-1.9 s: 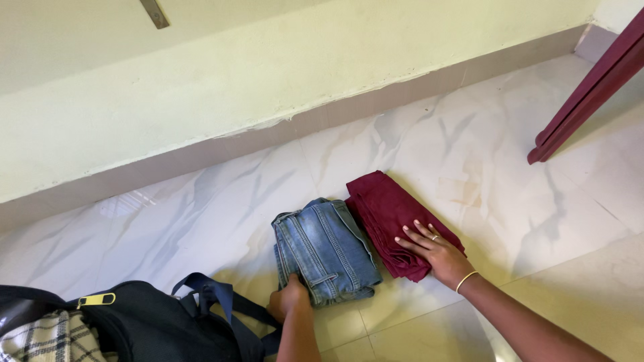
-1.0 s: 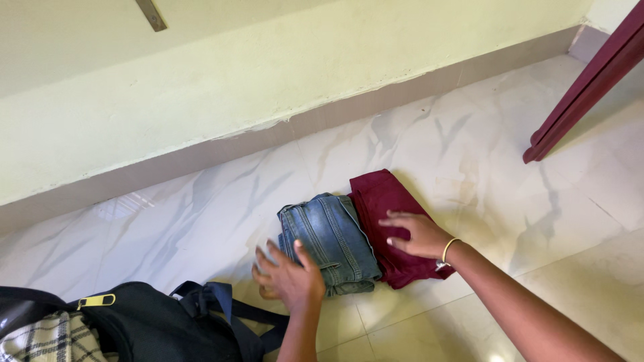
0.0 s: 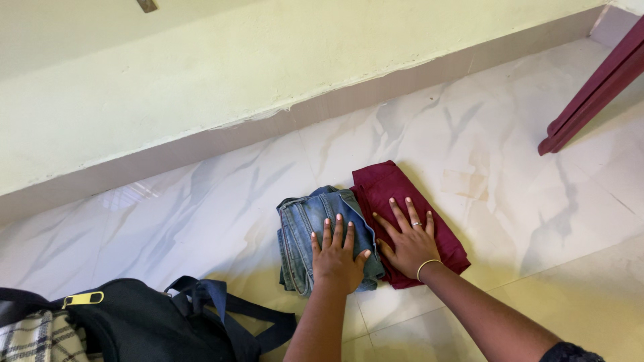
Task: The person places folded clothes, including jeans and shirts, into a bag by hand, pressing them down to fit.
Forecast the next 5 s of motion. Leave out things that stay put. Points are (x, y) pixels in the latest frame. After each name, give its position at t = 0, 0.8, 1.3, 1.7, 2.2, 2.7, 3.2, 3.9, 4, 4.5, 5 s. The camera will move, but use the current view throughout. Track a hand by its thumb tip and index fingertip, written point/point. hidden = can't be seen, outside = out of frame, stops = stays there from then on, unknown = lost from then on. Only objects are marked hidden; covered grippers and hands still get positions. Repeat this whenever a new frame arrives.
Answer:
folded maroon garment: (406, 223) (413, 220) (413, 235) stops
white plaid garment: (42, 340) (42, 340) (42, 340) (42, 340) (58, 332) (73, 316) (89, 313) (71, 314) (67, 304) outside (85, 322)
left hand: (368, 249)/(350, 221) (322, 262)/(317, 230) (225, 301)/(214, 269) outside outside outside outside outside outside outside outside
right hand: (378, 242)/(376, 214) (383, 238)/(378, 212) (358, 253)/(357, 240) (252, 274)/(249, 265) outside outside outside outside outside outside (39, 342)/(90, 305)

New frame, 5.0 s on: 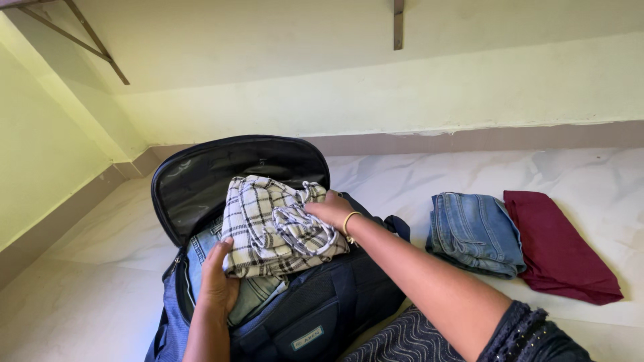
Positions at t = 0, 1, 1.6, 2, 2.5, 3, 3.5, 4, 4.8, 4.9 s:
white plaid garment: (279, 226) (275, 224) (274, 228) (285, 228) (287, 228) (285, 230) (277, 196) (348, 191) (374, 203) (375, 201)
left hand: (225, 239)/(236, 234) (238, 246)/(234, 234) (237, 249)/(239, 235) (241, 249)/(240, 236) (245, 249)/(231, 240) (240, 246)/(236, 238) (263, 198)/(224, 213) (337, 187)/(293, 196) (349, 210)/(318, 200) (348, 209)/(320, 198)
right hand: (306, 208)/(318, 205) (305, 185)/(315, 189) (286, 206)/(284, 188) (307, 207)/(304, 197) (308, 214)/(324, 198) (304, 212)/(310, 223) (288, 199)/(302, 169) (351, 188)/(364, 162) (370, 205)/(382, 172) (370, 204)/(382, 172)

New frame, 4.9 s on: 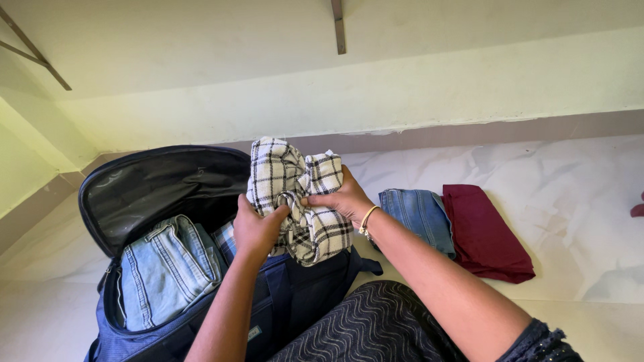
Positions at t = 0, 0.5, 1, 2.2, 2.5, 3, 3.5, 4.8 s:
white plaid garment: (298, 199) (344, 188) (433, 176) (485, 217) (483, 209) (486, 218) (485, 218) (491, 212)
left hand: (285, 208)/(260, 199) (292, 196)/(299, 198) (394, 178)/(378, 173) (469, 247)/(446, 220) (470, 246)/(465, 215) (472, 245)/(466, 224) (467, 246)/(461, 227) (340, 214)/(334, 204)
right hand: (306, 202)/(321, 171) (362, 191)/(366, 178) (451, 185)/(449, 174) (493, 221)/(512, 239) (497, 221)/(516, 197) (470, 210)/(483, 198) (467, 211)/(481, 198) (443, 197)/(457, 174)

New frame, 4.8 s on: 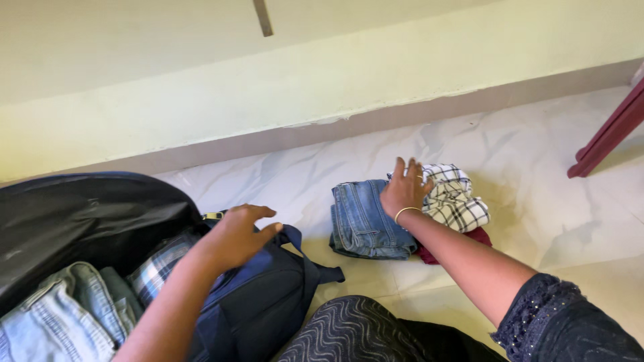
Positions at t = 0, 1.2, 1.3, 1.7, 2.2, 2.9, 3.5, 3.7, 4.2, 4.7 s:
folded light-wash jeans: (65, 317) (65, 317) (65, 317) (65, 317) (65, 317) (65, 317) (65, 317) (65, 317) (60, 349) (62, 342)
left hand: (279, 228)/(272, 215) (113, 297)/(76, 277) (114, 298)/(60, 281) (124, 295)/(47, 280) (144, 297)/(53, 284) (171, 299)/(68, 290) (146, 286)/(75, 283) (148, 290)/(74, 288) (138, 279)/(86, 284) (74, 291)/(72, 291)
right hand: (390, 185)/(400, 159) (139, 277)/(140, 274) (140, 279)/(140, 276) (151, 277)/(146, 272) (155, 267)/(156, 266) (153, 274)/(153, 270) (155, 270)/(154, 267) (153, 272)/(152, 269) (160, 270)/(156, 268) (145, 275)/(154, 271)

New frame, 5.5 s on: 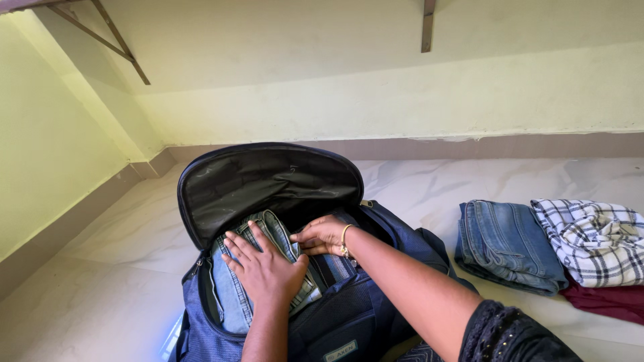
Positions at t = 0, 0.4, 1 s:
right hand: (298, 237)/(300, 236) (286, 229)/(288, 245) (288, 226)/(293, 241)

